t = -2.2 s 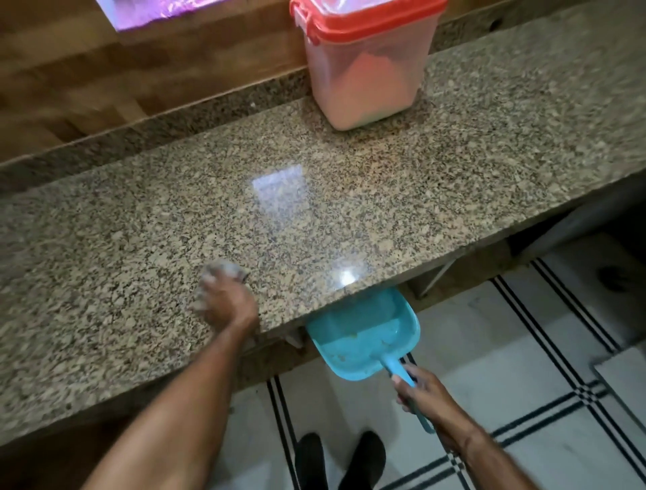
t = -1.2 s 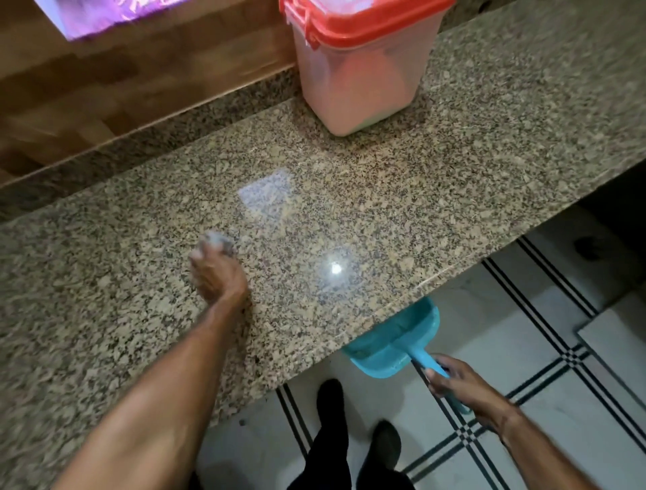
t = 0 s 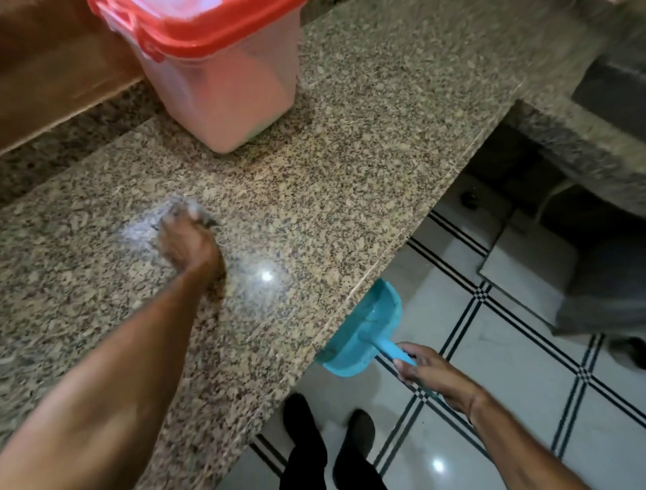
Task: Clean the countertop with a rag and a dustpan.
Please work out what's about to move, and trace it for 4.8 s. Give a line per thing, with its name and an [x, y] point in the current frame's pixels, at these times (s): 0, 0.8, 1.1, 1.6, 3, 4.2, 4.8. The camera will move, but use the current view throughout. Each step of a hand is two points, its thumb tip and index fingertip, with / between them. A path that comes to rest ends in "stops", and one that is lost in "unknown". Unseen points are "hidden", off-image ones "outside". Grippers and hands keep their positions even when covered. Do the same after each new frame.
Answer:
small gray rag: [190, 213] [334, 199] [307, 185] [330, 154] [415, 89] [416, 219] [379, 206]
blue plastic dustpan: [361, 331] [391, 299] [411, 280] [425, 257] [444, 235] [441, 275] [414, 325]
left hand: [185, 214]/[181, 219] [343, 188]/[342, 191] [307, 178]/[299, 180] [326, 145]/[339, 160] [421, 86]/[421, 99] [426, 210]/[416, 218] [385, 198]/[382, 216]
right hand: [394, 364]/[387, 357] [433, 324]/[425, 322] [459, 303]/[450, 301] [468, 279]/[459, 277] [480, 261]/[473, 263] [485, 318]/[474, 312] [461, 376]/[449, 367]

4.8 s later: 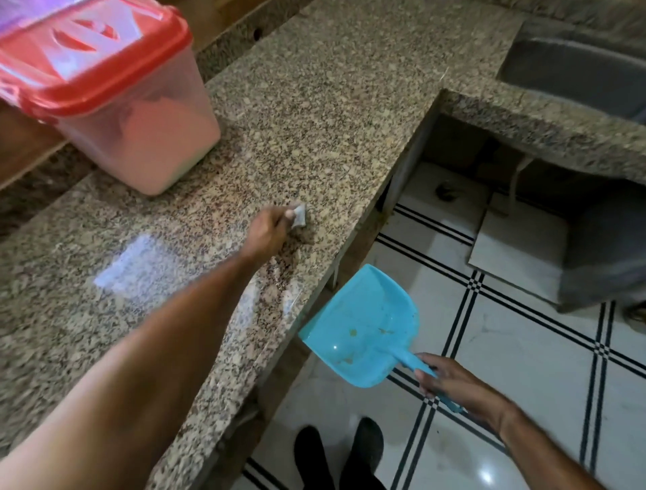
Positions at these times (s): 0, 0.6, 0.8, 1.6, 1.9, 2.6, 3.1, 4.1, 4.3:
small gray rag: [296, 216] [273, 318] [237, 292] [149, 420] [154, 453] [221, 348] [250, 303] [282, 306] [284, 310]
blue plastic dustpan: [363, 328] [342, 372] [331, 370] [330, 372] [336, 368] [347, 347] [348, 352] [319, 361] [317, 360]
left hand: [298, 208]/[303, 226] [270, 309]/[276, 312] [230, 291]/[250, 304] [147, 407]/[153, 415] [163, 473]/[143, 456] [223, 349]/[209, 344] [237, 300]/[237, 302] [273, 303]/[276, 293] [285, 309]/[283, 295]
right hand: [414, 373]/[405, 365] [391, 425]/[382, 419] [379, 423]/[377, 412] [391, 388]/[386, 389] [394, 377]/[389, 379] [405, 362]/[393, 355] [408, 372]/[397, 367] [370, 393]/[364, 391] [363, 391]/[357, 390]

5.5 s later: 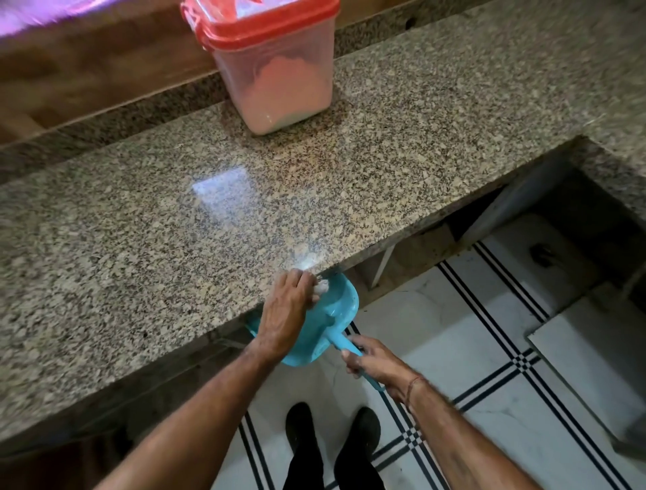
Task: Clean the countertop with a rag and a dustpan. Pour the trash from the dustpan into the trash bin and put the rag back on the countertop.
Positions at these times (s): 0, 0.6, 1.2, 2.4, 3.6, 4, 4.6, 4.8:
small gray rag: [318, 288] [316, 266] [314, 306] [263, 289] [234, 383] outside outside outside
blue plastic dustpan: [318, 323] [314, 326] [318, 326] [306, 325] [266, 394] outside outside outside
left hand: [310, 300]/[311, 289] [315, 261]/[310, 265] [311, 312]/[305, 308] [265, 294]/[259, 298] [239, 376]/[237, 387] outside outside outside
right hand: [342, 352]/[336, 348] [349, 363]/[342, 357] [344, 358]/[335, 355] [338, 358]/[332, 354] [307, 432]/[303, 425] outside outside outside

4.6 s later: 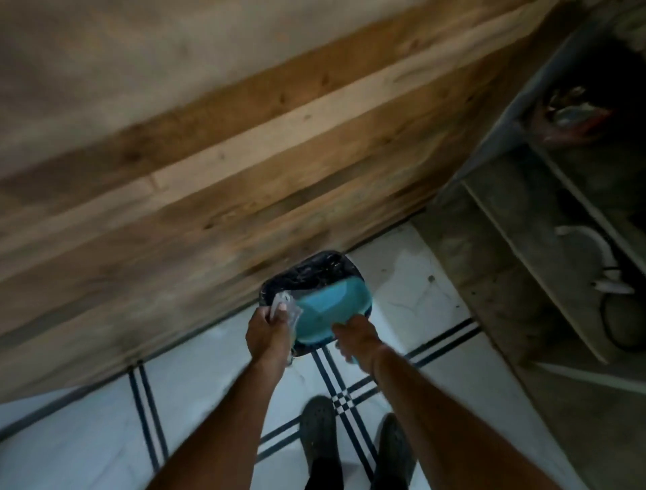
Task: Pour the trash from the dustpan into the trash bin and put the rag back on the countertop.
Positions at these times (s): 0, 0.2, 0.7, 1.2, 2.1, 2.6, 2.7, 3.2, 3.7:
small gray rag: [287, 313] [286, 307] [279, 307] [294, 311] hidden hidden hidden hidden outside
blue plastic dustpan: [331, 308] [324, 313] [315, 294] [311, 300] [311, 300] hidden hidden hidden hidden
left hand: [281, 303]/[279, 314] [280, 295]/[277, 303] [269, 295]/[275, 302] [282, 296]/[292, 300] unknown
right hand: [334, 328]/[337, 334] [328, 321]/[332, 324] [326, 331]/[327, 330] [332, 333]/[342, 318] unknown

